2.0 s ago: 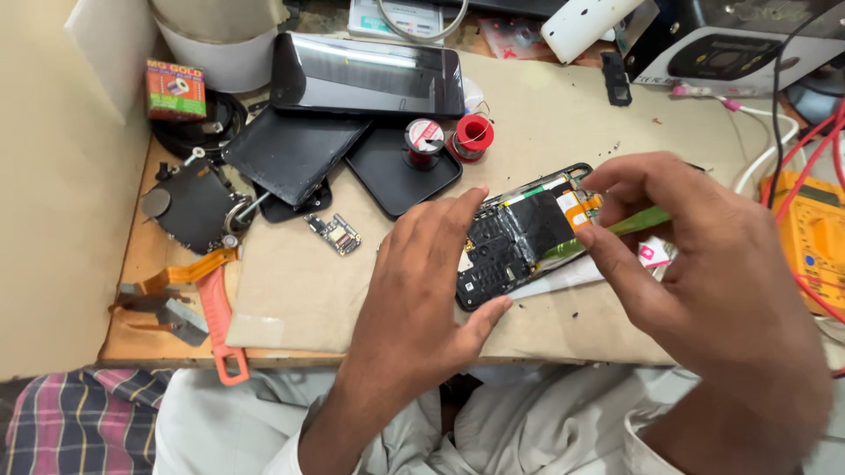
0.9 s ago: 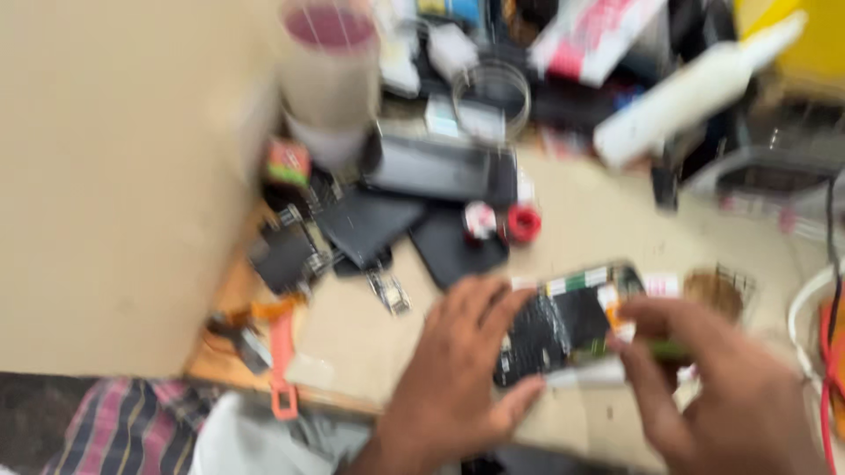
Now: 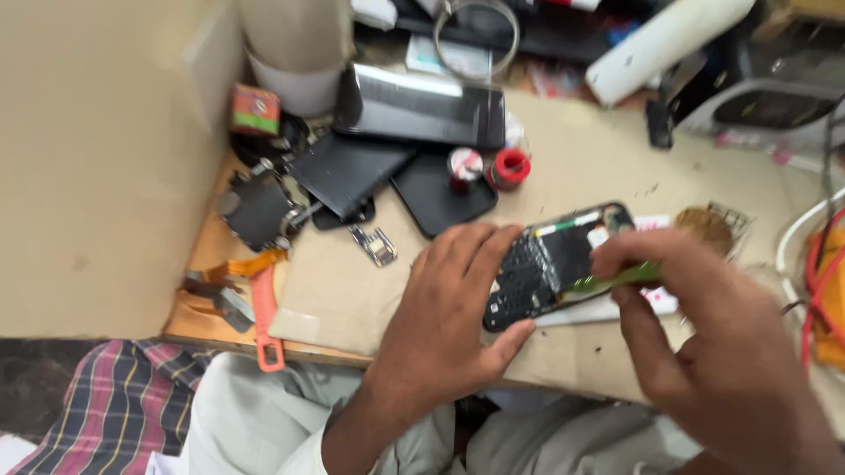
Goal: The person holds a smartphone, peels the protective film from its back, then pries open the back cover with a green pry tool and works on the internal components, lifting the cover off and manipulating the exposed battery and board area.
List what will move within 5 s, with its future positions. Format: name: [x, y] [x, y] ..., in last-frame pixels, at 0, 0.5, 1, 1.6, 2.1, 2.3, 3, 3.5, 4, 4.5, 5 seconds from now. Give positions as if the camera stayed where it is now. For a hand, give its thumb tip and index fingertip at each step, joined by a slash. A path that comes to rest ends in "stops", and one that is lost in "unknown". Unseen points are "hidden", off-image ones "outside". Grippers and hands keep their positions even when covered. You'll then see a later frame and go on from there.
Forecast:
green screwdriver: [631, 276] [641, 246] [616, 280] [673, 270] [622, 263] [628, 269] [595, 336] [562, 402] [607, 413] [551, 426] [548, 421]
opened smartphone with exposed battery: [554, 264] [540, 243] [538, 243] [542, 245] [541, 242] [543, 243] [469, 314] [464, 390] [551, 388] [508, 376] [505, 370]
left hand: [526, 330]/[508, 225] [518, 308]/[503, 215] [516, 305]/[501, 215] [517, 312]/[514, 213] [522, 310]/[511, 206] [525, 309]/[511, 209] [459, 378]/[427, 268] [450, 440]/[425, 330] [519, 438]/[512, 319] [491, 430]/[468, 321] [485, 428]/[465, 317]
right hand: [613, 294]/[616, 253] [626, 257]/[651, 218] [613, 297]/[598, 265] [673, 265]/[679, 257] [620, 271]/[643, 228] [612, 275]/[643, 241] [495, 344]/[563, 382] [510, 406]/[567, 411] [581, 432]/[620, 427] [523, 437]/[520, 391] [533, 416]/[539, 379]

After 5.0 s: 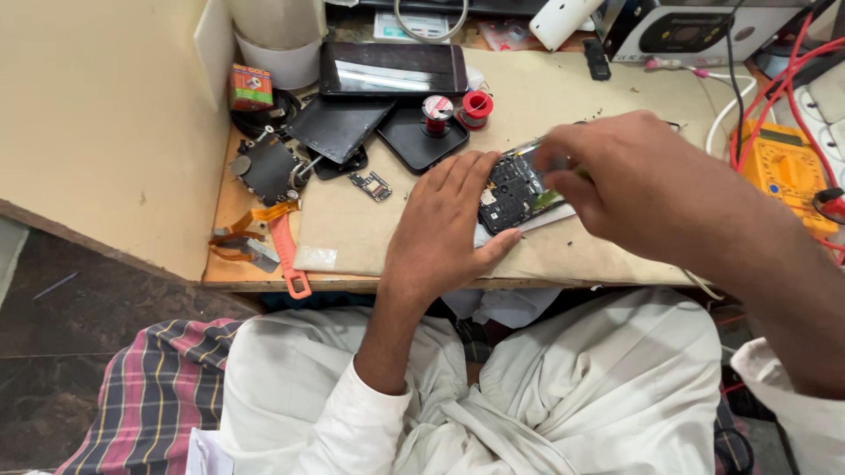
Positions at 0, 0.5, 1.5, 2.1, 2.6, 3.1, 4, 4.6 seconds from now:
green screwdriver: [561, 189] [584, 152] [556, 132] [553, 154] [541, 149] [538, 143] [539, 142] [559, 140]
opened smartphone with exposed battery: [526, 185] [526, 166] [511, 135] [509, 138] [506, 143] stops
left hand: [517, 236]/[491, 151] [508, 226]/[495, 161] [493, 200]/[475, 114] [491, 203]/[471, 116] [487, 206]/[467, 121] [486, 208]/[465, 126] [486, 208]/[466, 126] [488, 208]/[477, 131]
right hand: [551, 185]/[551, 165] [582, 154]/[582, 128] [546, 139]/[556, 108] [532, 153]/[580, 166] [520, 163]/[547, 155] [520, 160]/[523, 140] [524, 158]/[515, 124] [545, 146]/[538, 122]

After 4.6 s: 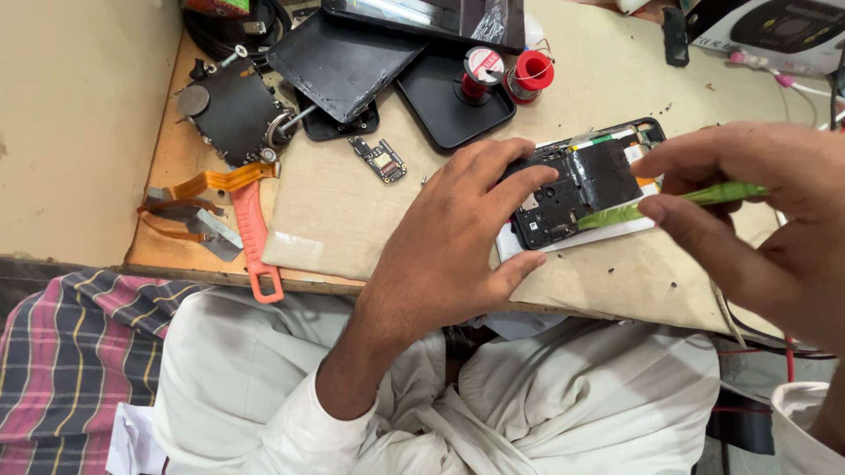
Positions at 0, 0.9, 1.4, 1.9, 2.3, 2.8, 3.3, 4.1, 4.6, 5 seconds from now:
green screwdriver: [673, 205] [557, 236] [560, 242] [554, 258] [519, 275] hidden hidden hidden hidden hidden
opened smartphone with exposed battery: [581, 185] [574, 182] [573, 194] [550, 222] [528, 216] [504, 221] [478, 236] [539, 252] [583, 263] [610, 247]
left hand: [536, 267]/[550, 162] [527, 262]/[536, 140] [521, 268]/[522, 151] [503, 294]/[496, 173] [493, 294]/[490, 182] [483, 288]/[477, 174] [467, 294]/[459, 181] [481, 315]/[524, 268] [516, 312]/[523, 273] [539, 293]/[538, 239]
right hand: [647, 206]/[644, 166] [585, 249]/[647, 257] [587, 249]/[661, 272] [576, 267]/[632, 253] [548, 294]/[534, 266] [558, 262]/[572, 258] [491, 272]/[535, 281] [315, 411]/[302, 198] outside/[327, 238] [416, 373]/[394, 187]

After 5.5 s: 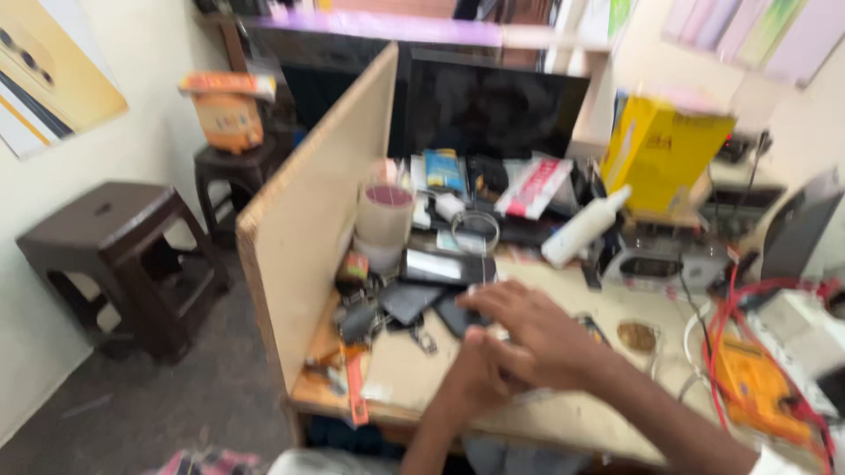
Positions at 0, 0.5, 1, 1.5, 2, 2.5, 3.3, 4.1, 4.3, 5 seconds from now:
green screwdriver: hidden hidden hidden hidden hidden [477, 334] hidden hidden hidden [468, 354]
opened smartphone with exposed battery: [561, 346] [555, 352] [534, 353] [477, 344] [481, 329] [474, 336] [472, 329] [461, 333] stops
left hand: [526, 378]/[525, 360] [516, 382]/[521, 358] [525, 401]/[512, 347] [479, 381]/[460, 313] [467, 375]/[449, 310] [467, 376]/[448, 311] [459, 375]/[442, 312] [451, 381]/[438, 325] [453, 377]/[440, 321] [449, 374]/[437, 319]
right hand: [476, 335]/[466, 300] [464, 339]/[452, 308] [491, 350]/[527, 342] [499, 362]/[508, 361] [483, 352]/[504, 358] [472, 353]/[472, 351] [478, 364]/[501, 375] [468, 363]/[494, 372] [484, 363]/[496, 358] [463, 353]/[487, 364]

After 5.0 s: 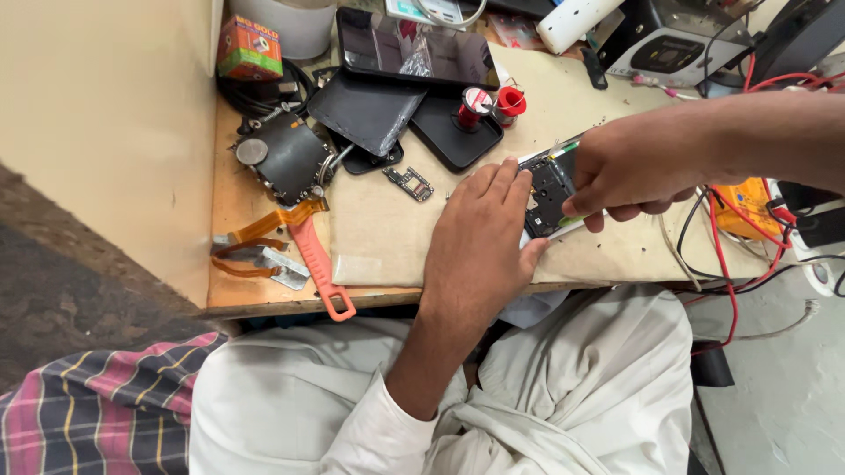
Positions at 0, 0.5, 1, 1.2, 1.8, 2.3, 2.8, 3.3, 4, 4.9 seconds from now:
green screwdriver: [570, 219] [575, 214] [577, 213] [578, 213] [581, 212] [583, 211] hidden hidden [692, 184] [693, 190]
opened smartphone with exposed battery: [561, 183] [568, 182] [557, 184] [563, 179] [555, 186] [553, 176] [555, 179] [561, 184] [621, 146] [641, 130]
left hand: [543, 248]/[522, 171] [547, 247]/[524, 168] [546, 244]/[524, 168] [543, 245]/[524, 168] [539, 248]/[515, 171] [540, 240]/[518, 163] [543, 239]/[523, 162] [544, 245]/[522, 167] [601, 204]/[580, 128] [617, 190]/[602, 115]
right hand: [564, 219]/[604, 232] [571, 211]/[611, 230] [572, 223]/[605, 221] [567, 223]/[603, 228] [572, 207]/[571, 212] [588, 232]/[597, 210] [584, 222]/[605, 216] [580, 223]/[573, 221] [688, 184]/[686, 176] [695, 187]/[695, 189]

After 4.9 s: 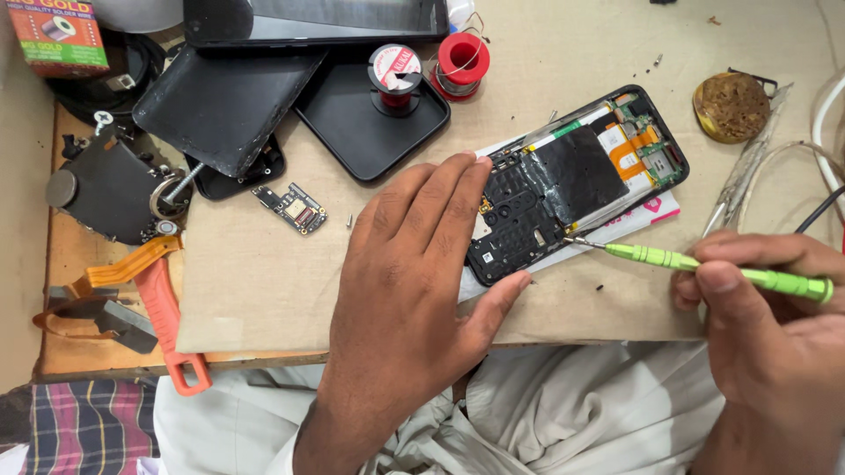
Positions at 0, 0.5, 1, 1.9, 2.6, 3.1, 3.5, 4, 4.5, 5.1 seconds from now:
green screwdriver: [706, 268] [683, 260] [697, 163] [620, 74] [627, 88] [583, 97] [578, 105] [541, 94] [550, 97] [560, 99]
opened smartphone with exposed battery: [565, 185] [573, 174] [538, 187] [513, 150] [512, 154] [480, 194] [460, 219] [466, 224] [472, 222] [477, 215]
left hand: [519, 286]/[476, 161] [523, 278]/[492, 143] [504, 277]/[459, 121] [499, 260]/[427, 86] [498, 260]/[429, 90] [458, 290]/[383, 119] [443, 311]/[357, 137] [445, 312]/[364, 138] [453, 307]/[374, 136] [459, 309]/[370, 128]
right hand: [710, 265]/[710, 267] [659, 268]/[662, 231] [724, 190]/[730, 169] [625, 63]/outside [595, 101]/[632, 61] [575, 121]/[652, 130] [569, 132]/[647, 97] [522, 130]/[495, 74] [514, 113]/[506, 54] [548, 123]/[518, 50]

